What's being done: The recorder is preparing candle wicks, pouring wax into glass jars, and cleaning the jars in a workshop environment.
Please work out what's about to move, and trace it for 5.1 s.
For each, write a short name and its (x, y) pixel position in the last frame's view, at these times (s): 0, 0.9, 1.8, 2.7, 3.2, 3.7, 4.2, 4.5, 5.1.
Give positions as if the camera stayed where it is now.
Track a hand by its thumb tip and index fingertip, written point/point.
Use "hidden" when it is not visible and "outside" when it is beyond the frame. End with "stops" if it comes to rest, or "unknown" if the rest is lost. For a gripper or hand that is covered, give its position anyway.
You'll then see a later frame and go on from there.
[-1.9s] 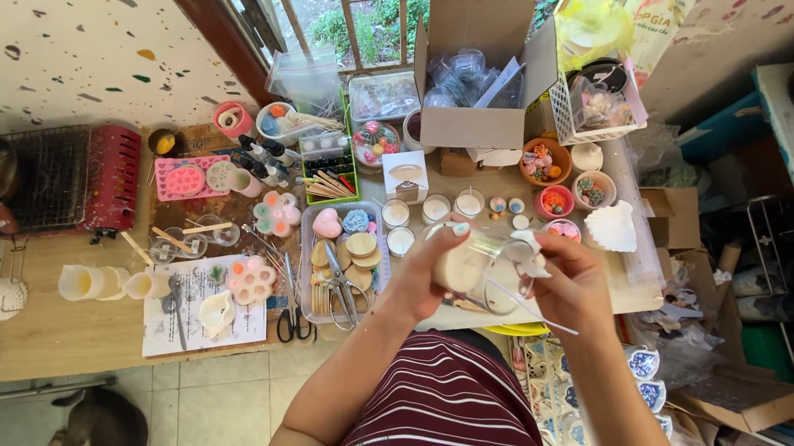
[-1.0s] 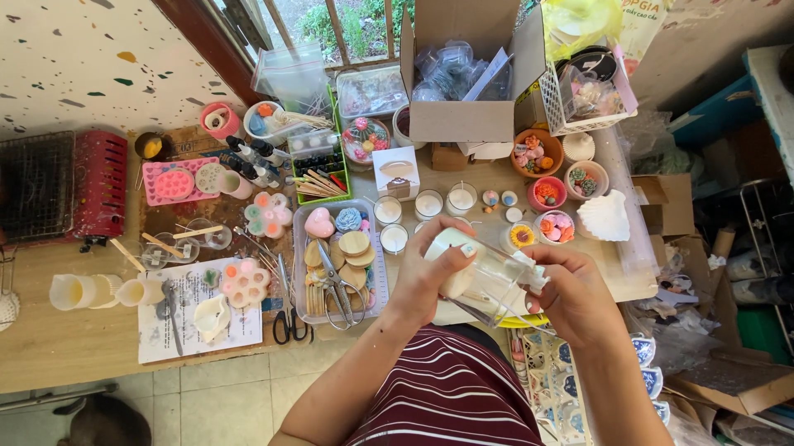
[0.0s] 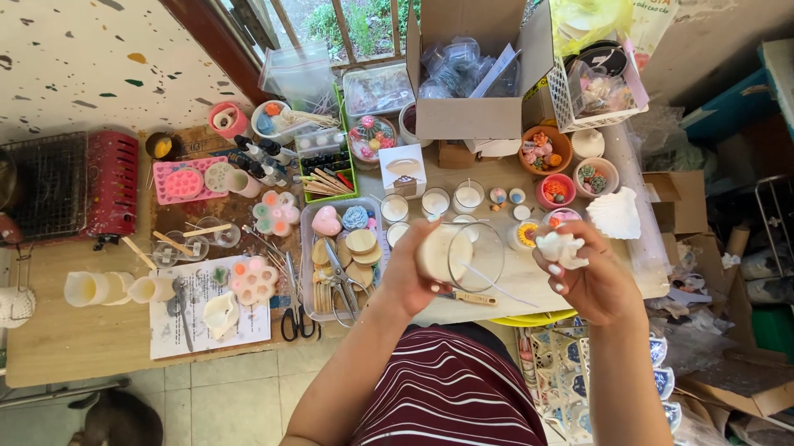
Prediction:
glass jar candle with white wax and wick: (459, 255) (455, 262) (452, 275) (460, 251) (466, 259) (466, 257) (478, 251) (486, 257) (485, 265)
crumpled white tissue: (561, 249) (501, 265) (509, 242) (506, 221) (493, 231) (495, 247) (474, 300) hidden hidden
left hand: (428, 220)/(454, 226) (421, 236)/(457, 237) (424, 239)/(468, 235) (435, 217)/(453, 231) (452, 218)/(467, 241) (467, 235)/(464, 234) (475, 252)/(476, 217) (458, 233)/(476, 192) (479, 260)/(487, 222)
right hand: (579, 248)/(563, 231) (502, 268)/(508, 262) (545, 238)/(536, 235) (526, 237)/(517, 220) (501, 250)/(495, 213) (493, 258)/(484, 246) (475, 265)/(458, 261) (498, 275)/(489, 267) (495, 273)/(487, 262)

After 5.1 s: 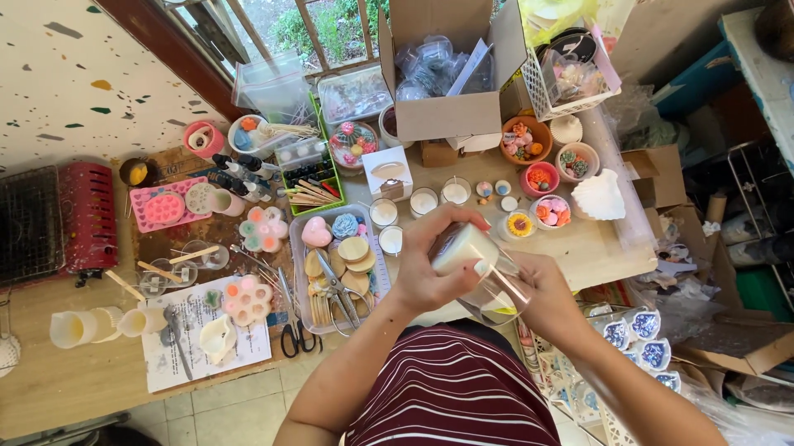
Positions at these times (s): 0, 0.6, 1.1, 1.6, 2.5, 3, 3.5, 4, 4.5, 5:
glass jar candle with white wax and wick: (481, 270) (480, 262) (483, 260) (484, 260) (482, 269) (488, 276) (500, 280) (494, 283) (488, 312) (439, 283)
crumpled white tissue: hidden hidden hidden hidden (515, 262) hidden hidden hidden (481, 352) (538, 368)
left hand: (476, 268)/(479, 229) (468, 235)/(471, 218) (479, 244)/(478, 226) (479, 248)/(479, 226) (461, 247)/(477, 226) (488, 271)/(481, 238) (477, 270)/(487, 216) (466, 246)/(485, 240) (469, 319)/(489, 281) (411, 295)/(428, 250)
right hand: (490, 275)/(482, 265) (496, 265)/(499, 251) (497, 257)/(490, 247) (496, 255)/(496, 244) (514, 266)/(518, 246) (494, 268)/(487, 258) (503, 280)/(493, 277) (492, 268)/(479, 263) (483, 326)/(447, 316) (539, 375)/(528, 359)

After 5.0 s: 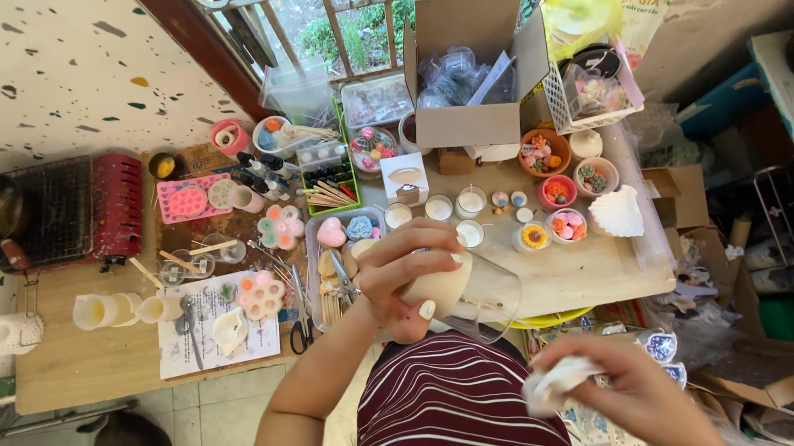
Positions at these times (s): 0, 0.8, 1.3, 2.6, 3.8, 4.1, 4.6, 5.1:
glass jar candle with white wax and wick: (462, 291) hidden hidden hidden (446, 266) (488, 258) (535, 158) (501, 204)
crumpled white tissue: (556, 384) (524, 334) (535, 304) (548, 291) hidden hidden hidden hidden
left hand: (433, 301)/(452, 257) (460, 279)/(486, 267) (480, 272)/(498, 277) (490, 245)/(509, 249) (421, 233)/(459, 224) (457, 248)/(484, 249) (426, 275)/(415, 258) (384, 333)/(381, 331)
right hand: (557, 392)/(546, 374) (548, 360)/(538, 334) (542, 341)/(532, 301) (578, 285)/(557, 272) (528, 281)/(521, 275) (507, 291)/(506, 228) (527, 174)/(543, 161) (494, 240)/(497, 213)

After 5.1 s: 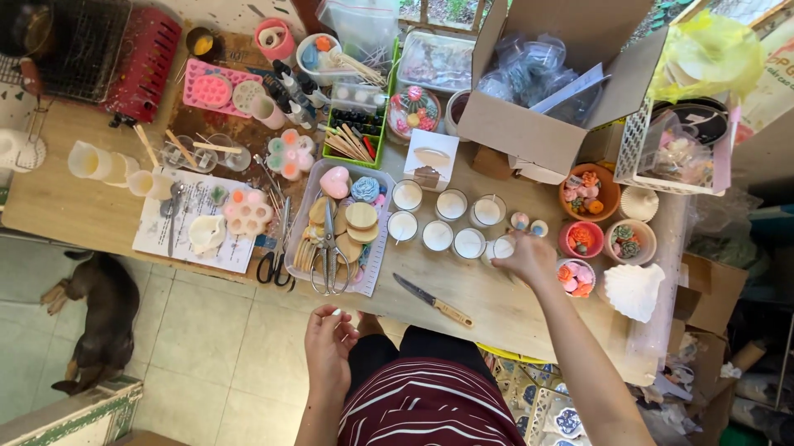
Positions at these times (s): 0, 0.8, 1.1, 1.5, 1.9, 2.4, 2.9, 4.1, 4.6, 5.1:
crumpled white tissue: hidden hidden hidden hidden (608, 294) (598, 268) (510, 303) (562, 292) (515, 332) (535, 331)
glass jar candle with white wax and wick: (488, 211) (486, 211) (493, 207) (470, 291) (463, 287) (467, 298) (482, 281) (454, 319) (465, 332) (475, 347)
left hand: (336, 313)/(334, 308) (353, 301)/(353, 297) (376, 296)/(383, 291) (437, 253)/(493, 270) (437, 256)/(479, 239) (451, 263)/(482, 236) (473, 279)/(470, 234) (439, 291)/(464, 250) (451, 293)/(475, 264) (465, 309)/(478, 279)
right hand: (492, 263)/(510, 237) (477, 225)/(499, 195) (491, 224)/(510, 199) (532, 322)/(523, 231) (600, 296)/(606, 279) (623, 294)/(638, 293) (512, 311)/(518, 297) (592, 305)/(599, 288) (512, 337)/(537, 321) (560, 311)/(582, 327)

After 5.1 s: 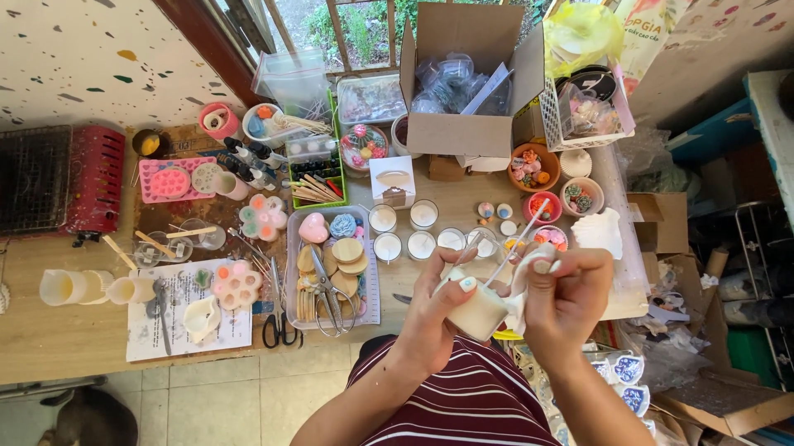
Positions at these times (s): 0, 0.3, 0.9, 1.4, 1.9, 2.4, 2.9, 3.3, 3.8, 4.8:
crumpled white tissue: (526, 282) (604, 250) (509, 292) (532, 276) (604, 241) (476, 332) (538, 221) (560, 271) (510, 281) (532, 235)
glass jar candle with white wax and wick: (484, 295) (478, 290) (474, 287) (482, 298) (463, 289) (464, 270) (482, 294) (476, 281) (471, 298) (462, 297)
left hand: (465, 284)/(466, 260) (445, 277)/(468, 254) (438, 265)/(474, 258) (449, 275)/(477, 263) (425, 270)/(466, 252) (425, 254)/(462, 242) (445, 269)/(485, 264) (426, 257)/(484, 251) (450, 289)/(479, 244) (434, 292)/(469, 243)
right hand: (539, 259)/(560, 264) (645, 226)/(647, 230) (497, 310)/(516, 246) (521, 277)/(542, 263) (597, 247)/(606, 236) (498, 332)/(489, 316) (542, 236)/(545, 222) (564, 279)/(579, 269) (515, 294)/(503, 274) (537, 247)/(546, 230)

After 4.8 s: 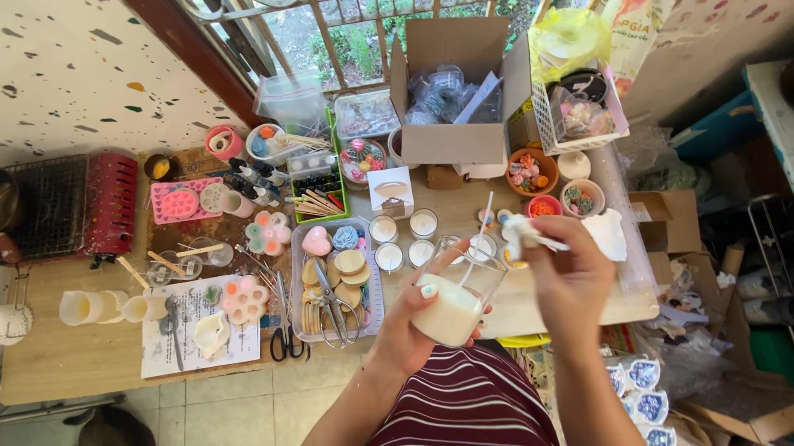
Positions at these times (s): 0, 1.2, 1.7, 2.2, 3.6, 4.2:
crumpled white tissue: (522, 233) (494, 307) (557, 278) (509, 270) (496, 259) (512, 279)
glass jar candle with white wax and wick: (457, 296) (458, 305) (448, 273) (462, 300) (456, 295) (451, 273)
left hand: (426, 291)/(463, 245) (429, 275)/(496, 283) (414, 243)/(499, 259) (429, 285)/(483, 253) (418, 244)/(485, 268) (425, 265)/(461, 263)
right hand: (528, 245)/(535, 227) (508, 312)/(502, 296) (559, 287)/(563, 274) (511, 278)/(520, 267) (505, 279)/(501, 254) (499, 292)/(488, 271)

